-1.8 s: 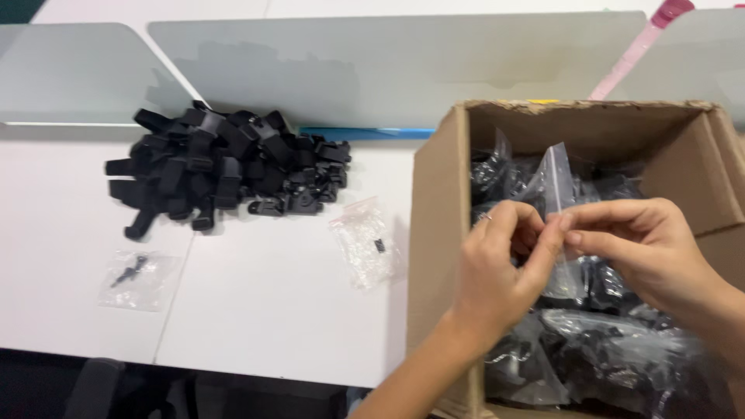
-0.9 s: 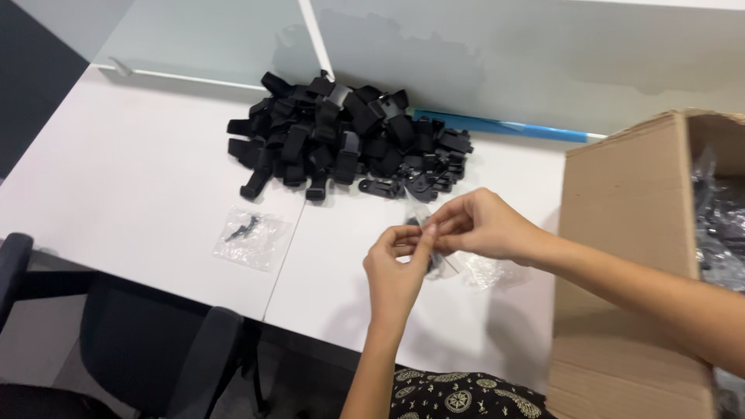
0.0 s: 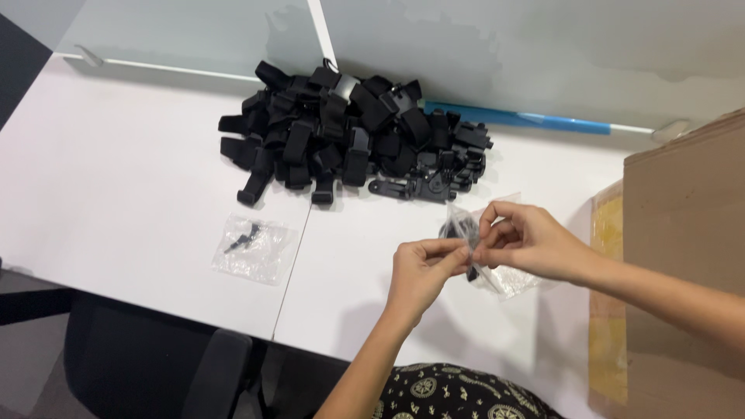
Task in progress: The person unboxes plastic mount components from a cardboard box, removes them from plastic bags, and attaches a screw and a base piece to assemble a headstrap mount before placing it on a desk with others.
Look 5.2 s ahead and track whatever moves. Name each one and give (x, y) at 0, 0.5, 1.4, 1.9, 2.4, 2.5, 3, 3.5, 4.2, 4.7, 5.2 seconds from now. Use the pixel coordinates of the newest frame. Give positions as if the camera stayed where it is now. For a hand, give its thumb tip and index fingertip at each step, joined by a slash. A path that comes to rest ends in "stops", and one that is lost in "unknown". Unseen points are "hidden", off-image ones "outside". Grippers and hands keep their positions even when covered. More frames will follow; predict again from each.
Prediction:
clear plastic zip bag: (466, 242) (469, 245) (466, 267) (403, 257) (399, 267) (400, 268) (401, 269) (397, 275) (382, 246) stops
black strap mount: (461, 244) (470, 246) (467, 265) (385, 267) (390, 268) (393, 270) (398, 265) (442, 237) (398, 281) (404, 288) (398, 289)
black thumb screw: hidden hidden hidden hidden hidden hidden hidden (468, 234) (426, 261) (425, 254) (422, 263)
left hand: (464, 250)/(465, 245) (444, 257)/(446, 255) (401, 248)/(417, 254) (339, 246)/(388, 233) (351, 247)/(392, 242) (353, 249)/(393, 246) (353, 247)/(381, 266) (338, 264)/(370, 268) (404, 272)/(400, 249) (398, 264)/(399, 251) (396, 268)/(397, 254)
right hand: (479, 255)/(485, 243) (497, 226)/(510, 220) (488, 262)/(456, 242) (426, 242)/(390, 220) (401, 298)/(419, 269) (401, 296)/(424, 276) (409, 288)/(421, 266) (458, 243)/(464, 229) (431, 251)/(425, 248) (423, 260)/(416, 252) (429, 246)/(422, 256)

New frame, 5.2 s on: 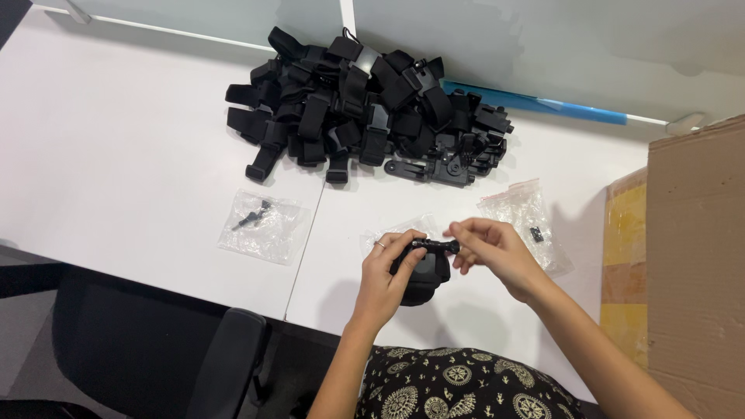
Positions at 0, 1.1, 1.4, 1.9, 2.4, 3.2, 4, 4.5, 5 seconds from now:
black strap mount: (423, 272) (410, 277) (400, 273) (384, 278) (385, 278) (382, 273) (360, 269) (356, 255) (341, 261)
black thumb screw: (445, 247) (429, 247) (427, 248) (409, 252) (409, 246) (401, 240) (406, 233) (384, 226) (339, 226)
left hand: (421, 251)/(421, 237) (408, 254)/(406, 238) (402, 256)/(399, 238) (386, 260)/(383, 244) (385, 254)/(381, 239) (381, 250)/(376, 233) (356, 253)/(352, 238) (346, 242)/(340, 234) (289, 247)/(288, 235)
right hand: (454, 230)/(444, 240) (450, 254)/(449, 240) (434, 229)/(424, 247) (425, 234)/(409, 252) (415, 258)/(422, 248) (410, 250)/(408, 239) (409, 241)/(416, 230) (396, 228)/(395, 223) (348, 225)/(351, 226)

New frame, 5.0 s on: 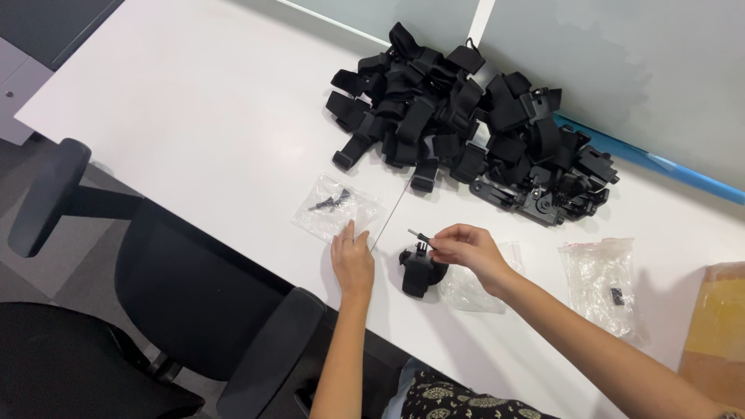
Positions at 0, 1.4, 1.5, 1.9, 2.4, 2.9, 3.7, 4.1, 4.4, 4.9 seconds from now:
black strap mount: (420, 271) (420, 271) (412, 274) (418, 272) (457, 253) (512, 246) (525, 226) (524, 206) (512, 175) (507, 85)
black thumb screw: (421, 237) (355, 223) stops
left hand: (362, 244)/(364, 232) (381, 263)/(380, 269) (396, 265)/(395, 278) (417, 270)/(408, 272) (458, 270)/(449, 274) (507, 262)/(493, 253) (522, 252)/(508, 219) (509, 214)/(487, 201) (493, 166)/(472, 156) (497, 87)/(473, 72)
right hand: (436, 241)/(437, 241) (435, 265)/(434, 262) (436, 274)/(438, 274) (438, 278)/(441, 278) (476, 252)/(460, 264) (541, 242)/(527, 252) (556, 220)/(545, 210) (548, 193)/(558, 205) (535, 159)/(548, 166) (530, 78)/(527, 79)

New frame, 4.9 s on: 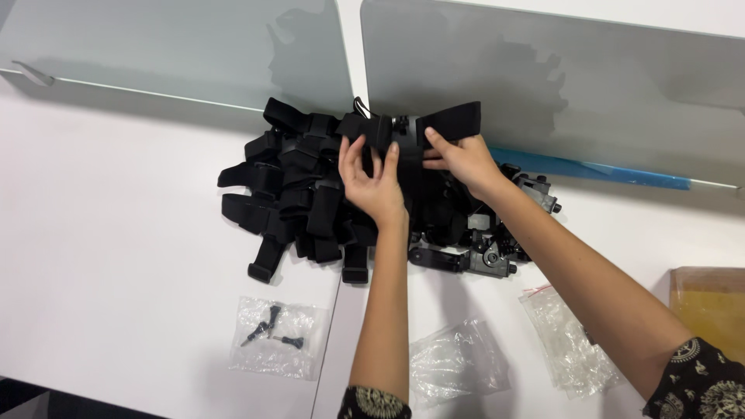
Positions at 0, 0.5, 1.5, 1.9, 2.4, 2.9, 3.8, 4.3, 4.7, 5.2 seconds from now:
clear plastic zip bag: (456, 363) (456, 363) (456, 363) (439, 357) (444, 350) (450, 346) (486, 361) (510, 311) (539, 319) (572, 326)
left hand: (395, 149)/(367, 140) (413, 143)/(387, 129) outside/(551, 402) outside (437, 360)/(416, 329) (439, 370)/(418, 337) (456, 383)/(408, 335) (461, 354)/(443, 323) (465, 349)/(446, 319) (576, 353)/(544, 304)
right hand: (426, 129)/(424, 127) (478, 172)/(498, 151) (485, 364)/(483, 340) (464, 382)/(446, 343) (452, 389)/(444, 347) (435, 358)/(431, 314) (508, 383)/(464, 322) (484, 373)/(491, 332) (514, 373)/(521, 335) outside/(646, 415)

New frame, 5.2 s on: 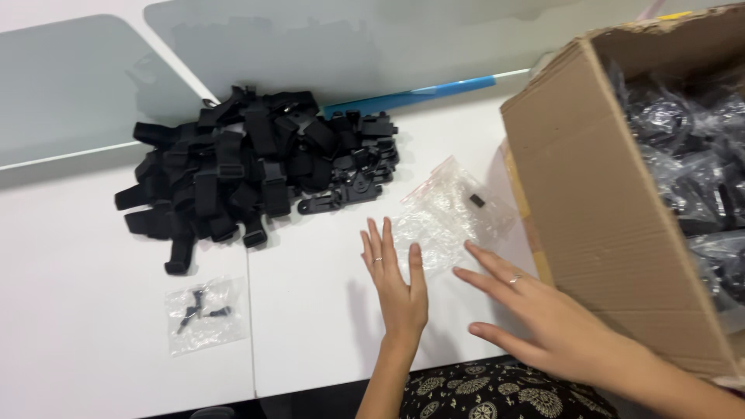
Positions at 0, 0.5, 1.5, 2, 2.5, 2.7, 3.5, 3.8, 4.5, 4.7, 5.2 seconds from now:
clear plastic zip bag: hidden hidden outside outside outside outside (621, 247) (468, 274) (370, 317) (366, 309) (376, 310)
black strap mount: hidden hidden outside outside outside outside (546, 219) (459, 254) (386, 289) (380, 284) (393, 292)
left hand: (415, 248)/(390, 220) (656, 236)/(622, 186) (735, 280)/(724, 245) outside outside (741, 204)/(738, 195) (516, 236)/(526, 229) (452, 255)/(457, 252) (400, 286)/(405, 287) (397, 288)/(401, 287) (397, 296)/(395, 292)
right hand: (476, 332)/(457, 270) (709, 251)/(676, 199) outside/(713, 245) outside outside outside (640, 183)/(596, 159) (571, 253)/(545, 202) (408, 305)/(405, 284) (407, 294)/(402, 281) (400, 289)/(410, 279)

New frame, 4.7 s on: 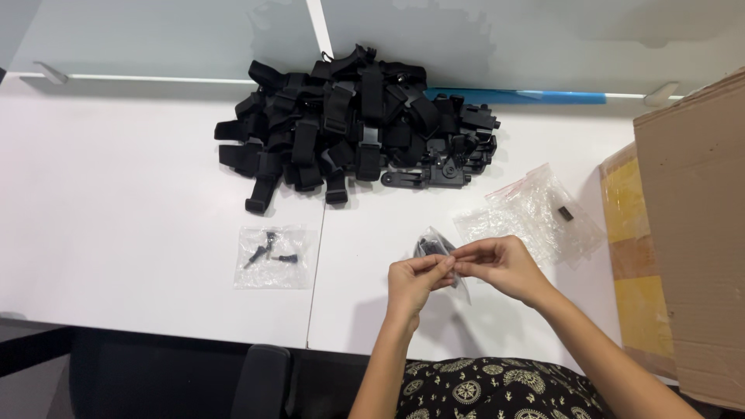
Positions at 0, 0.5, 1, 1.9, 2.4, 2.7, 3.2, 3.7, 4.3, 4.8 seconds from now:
clear plastic zip bag: (439, 258) (440, 266) (445, 265) (440, 268) (429, 264) (413, 265) (408, 239) stops
black strap mount: (433, 253) (441, 265) (443, 263) (442, 266) (434, 264) (449, 256) (466, 237) (446, 263) (452, 273) (448, 269)
black thumb screw: hidden hidden hidden hidden hidden hidden (483, 211) (478, 245) (465, 243) (474, 250)
left hand: (450, 259)/(452, 260) (443, 270)/(441, 266) (424, 262)/(418, 261) (424, 269)/(407, 245) (423, 283)/(411, 252) (392, 281)/(387, 260) (437, 267)/(387, 219) (454, 259)/(453, 232) (454, 259)/(451, 241) (455, 265)/(454, 244)
right hand: (458, 267)/(454, 256) (449, 263)/(461, 257) (475, 248)/(469, 246) (461, 272)/(460, 268) (458, 259)/(449, 245) (472, 247)/(463, 232) (491, 237)/(480, 223) (476, 256)/(461, 237) (486, 253)/(466, 239) (473, 240)/(472, 247)

